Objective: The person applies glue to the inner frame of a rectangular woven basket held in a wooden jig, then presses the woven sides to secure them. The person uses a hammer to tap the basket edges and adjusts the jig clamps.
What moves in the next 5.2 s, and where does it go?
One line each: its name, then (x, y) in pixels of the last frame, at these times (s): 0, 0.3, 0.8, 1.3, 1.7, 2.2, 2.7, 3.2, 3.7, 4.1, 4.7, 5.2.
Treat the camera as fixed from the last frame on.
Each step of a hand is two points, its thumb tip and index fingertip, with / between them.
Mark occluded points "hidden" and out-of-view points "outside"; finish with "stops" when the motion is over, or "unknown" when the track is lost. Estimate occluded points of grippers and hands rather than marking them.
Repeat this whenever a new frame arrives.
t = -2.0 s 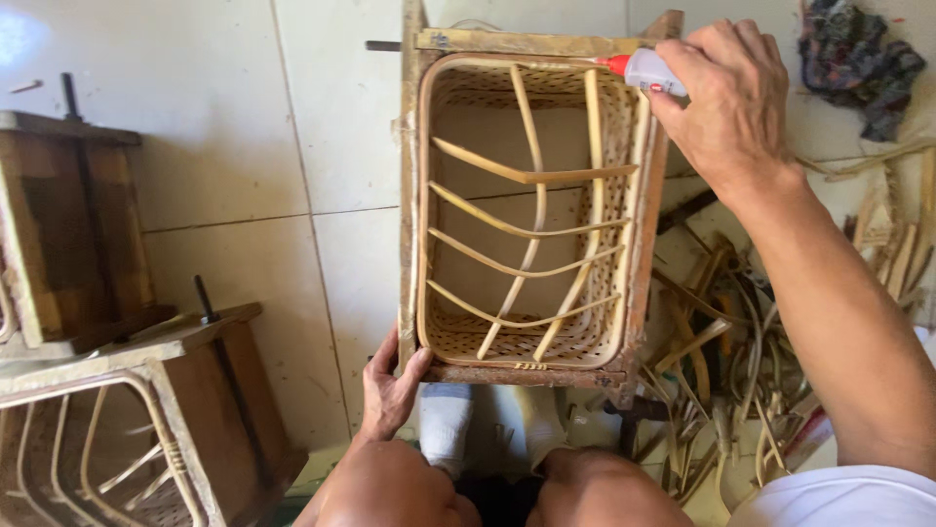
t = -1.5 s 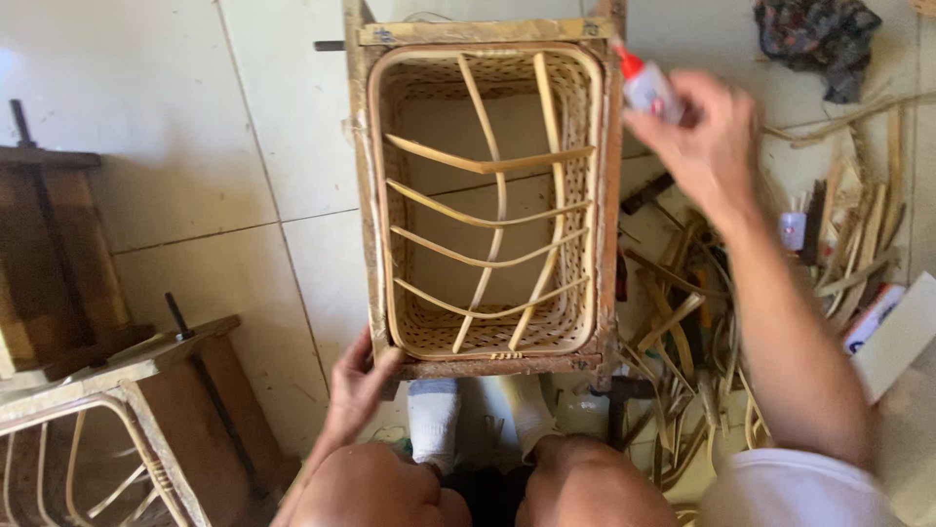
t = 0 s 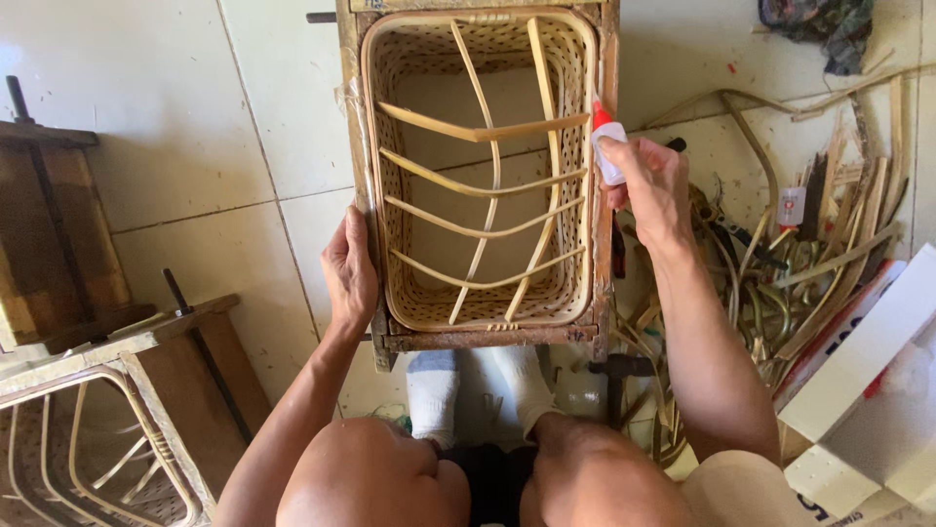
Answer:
woven basket in wooden jig: (483, 173) (483, 167) (491, 183) (487, 179) (487, 183) (488, 182) (489, 182) (496, 178) (495, 166) (511, 159) (515, 172) outside
glue bottle with red cap: (608, 146) (615, 263) (609, 299) (605, 341) (610, 347) (588, 344) (559, 339) (539, 338) (711, 119) (674, 60) (658, 54) (658, 54)
left hand: (352, 213)/(377, 210) (349, 207)/(377, 207) (352, 225)/(380, 213) (387, 327)/(367, 292) (410, 333)/(371, 291) (409, 330)/(367, 289) (412, 334)/(366, 291) (416, 335)/(367, 290) (305, 232)/(341, 218) (338, 33)/(378, 54) outside/(381, 9) outside
right hand: (611, 145)/(607, 161) (619, 269)/(610, 270) (617, 307)/(608, 302) (608, 343)/(599, 340) (606, 364)/(624, 334) (587, 360)/(597, 332) (567, 355)/(563, 331) (550, 356)/(546, 331) (689, 133)/(707, 118) (647, 76)/(671, 56) outside/(607, 23) (658, 21)/(611, 14)

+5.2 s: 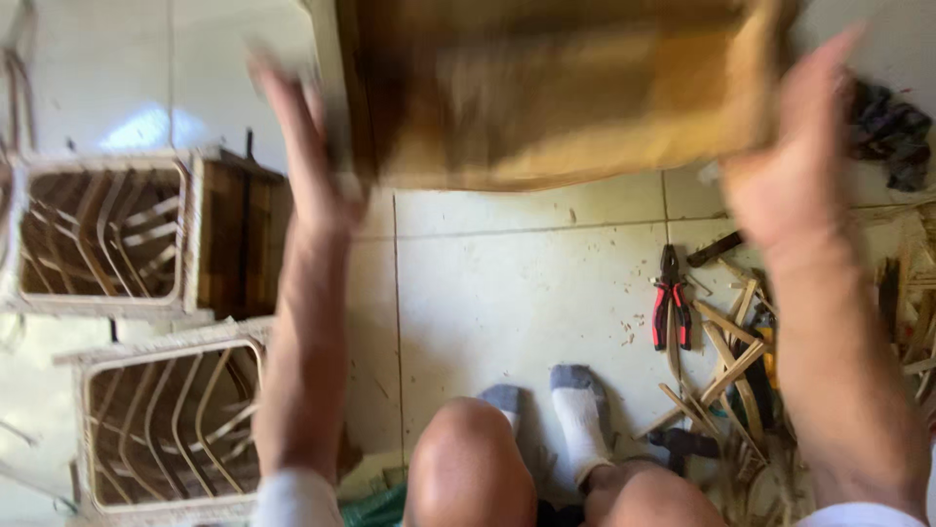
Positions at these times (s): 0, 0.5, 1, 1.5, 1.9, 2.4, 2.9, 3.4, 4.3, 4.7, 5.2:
woven basket in wooden jig: (556, 81) (519, 174) (507, 187) (518, 173) (488, 183) (482, 183) (480, 183) (481, 180) (478, 183) (475, 179) (479, 173)
glue bottle with red cap: (729, 141) (729, 141) (729, 141) (772, 135) (598, 206) (503, 214) (499, 214) (495, 215) (550, 163) (538, 163) (554, 146)
left hand: (275, 98)/(359, 64) (456, 322)/(450, 307) (408, 339)/(404, 326) (428, 238)/(414, 245) (403, 198)/(426, 130) (438, 208)/(441, 145) (441, 209)/(440, 147) (439, 211)/(436, 143) (425, 197)/(425, 131) (419, 197)/(427, 130) (413, 194)/(426, 126)
right hand: (732, 108)/(694, 104) (602, 360)/(589, 342) (721, 188)/(749, 171) (751, 139)/(779, 119) (599, 223)/(599, 197) (517, 211)/(509, 202) (504, 214)/(502, 210) (511, 216)/(505, 211) (561, 154)/(565, 151) (555, 159)/(545, 149) (573, 140)/(567, 136)

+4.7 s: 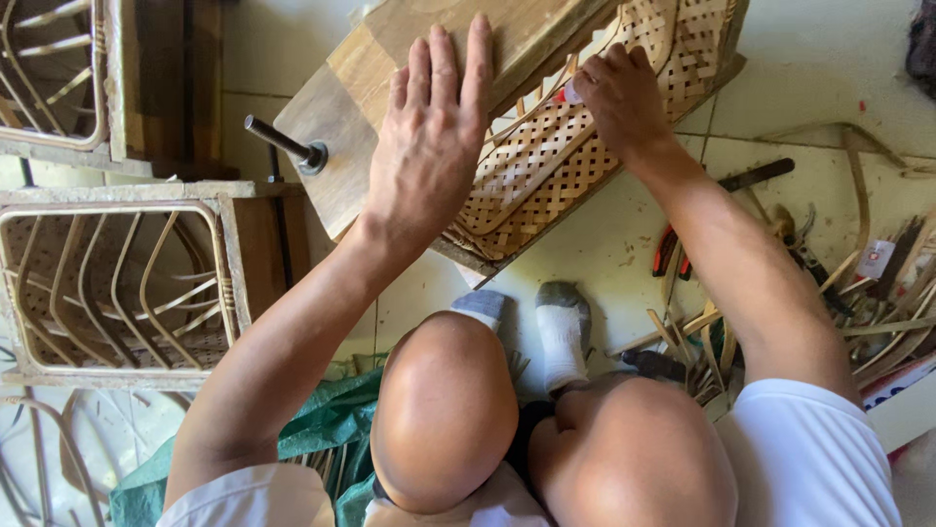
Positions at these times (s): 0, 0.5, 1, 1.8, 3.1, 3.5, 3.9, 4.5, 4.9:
woven basket in wooden jig: (512, 102) (519, 94) (517, 85) (544, 98) (559, 122) (535, 128) (523, 128) stops
glue bottle with red cap: (573, 92) (597, 74) (629, 58) (763, 97) (753, 95) stops
knife with wooden handle: hidden hidden hidden hidden (765, 373) (687, 378) (713, 323) (703, 321) (698, 331)
left hand: (443, 114)/(470, 23) (437, 109)/(470, 18) (413, 85)/(471, 2) (454, 165)/(420, 154) (548, 272)/(540, 213) (566, 276)/(577, 234) (562, 262)/(583, 226) (564, 267)/(584, 232) (562, 268)/(582, 235)
right hand: (594, 91)/(585, 76) (619, 71)/(613, 64) (648, 58)/(638, 58) (729, 107)/(764, 98) (750, 380)/(759, 378) (651, 358)/(688, 303) (663, 296)/(638, 249) (664, 287)/(641, 251) (659, 303)/(657, 289)

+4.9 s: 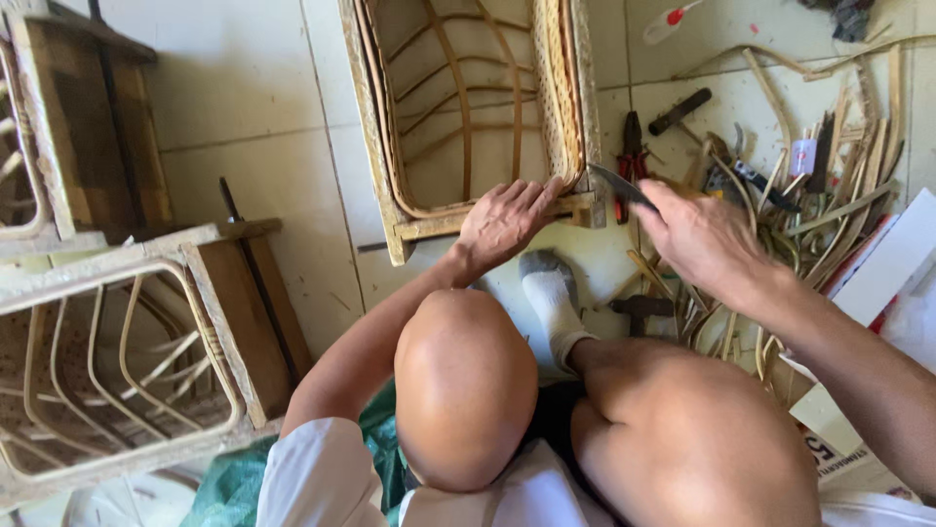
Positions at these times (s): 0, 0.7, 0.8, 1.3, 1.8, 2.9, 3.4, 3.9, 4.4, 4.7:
woven basket in wooden jig: (472, 88) (469, 82) (470, 83) (473, 85) (481, 80) (486, 78) (483, 73) (465, 60) (465, 69) (457, 57)
knife with wooden handle: (687, 231) (661, 188) (668, 206) (681, 262) (552, 249) (511, 265) (502, 43) (390, 19) (323, 77) outside
left hand: (545, 216)/(556, 176) (543, 214)/(556, 177) (538, 217)/(556, 176) (549, 220)/(559, 176) (379, 211)/(377, 191) (421, 203)/(387, 170) (430, 194)/(365, 166) (424, 186)/(364, 163) (417, 198)/(365, 165) (419, 174)/(352, 146)
right hand: (645, 217)/(639, 207) (601, 183)/(618, 200) (603, 185)/(619, 198) (617, 205)/(628, 210) (500, 257)/(473, 213) (461, 266)/(451, 228) (456, 107)/(419, 99) (408, 93)/(403, 71) (298, 77)/(306, 80) outside

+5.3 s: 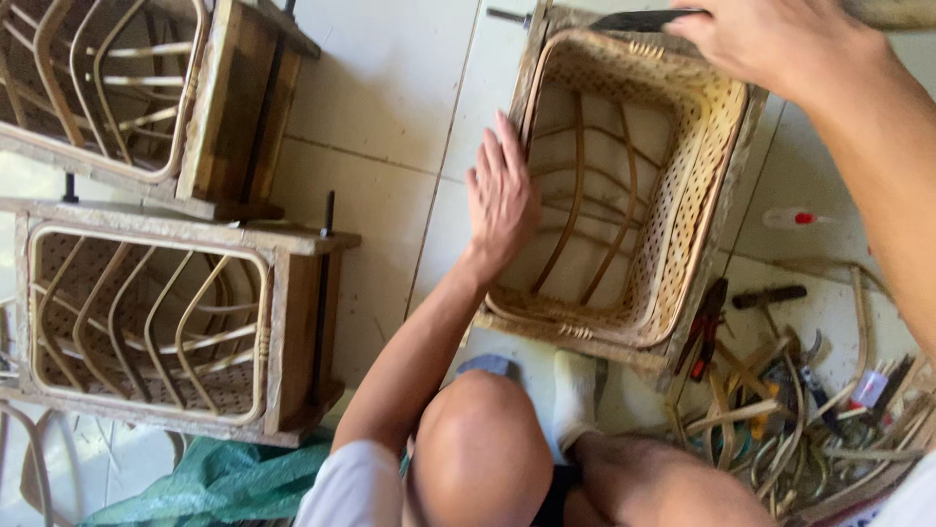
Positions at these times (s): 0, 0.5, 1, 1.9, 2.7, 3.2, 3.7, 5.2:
woven basket in wooden jig: (622, 190) (607, 192) (602, 196) (603, 197) (581, 209) (593, 209) (604, 193) (599, 194)
knife with wooden handle: (760, 18) outside outside hidden (813, 67) (869, 57) (782, 254) (826, 187)
left hand: (516, 173)/(492, 110) (500, 194)/(486, 124) (495, 198)/(477, 128) (526, 168)/(483, 115) (643, 104)/(603, 52) (600, 88)/(591, 39) (608, 134)/(645, 140) (697, 263)/(681, 219)
right hand: (680, 36)/(701, 27) outside outside (776, 6)/(786, 4) (780, 79)/(782, 81) (770, 64)/(772, 59) (763, 194)/(757, 209) (776, 149)/(779, 168)

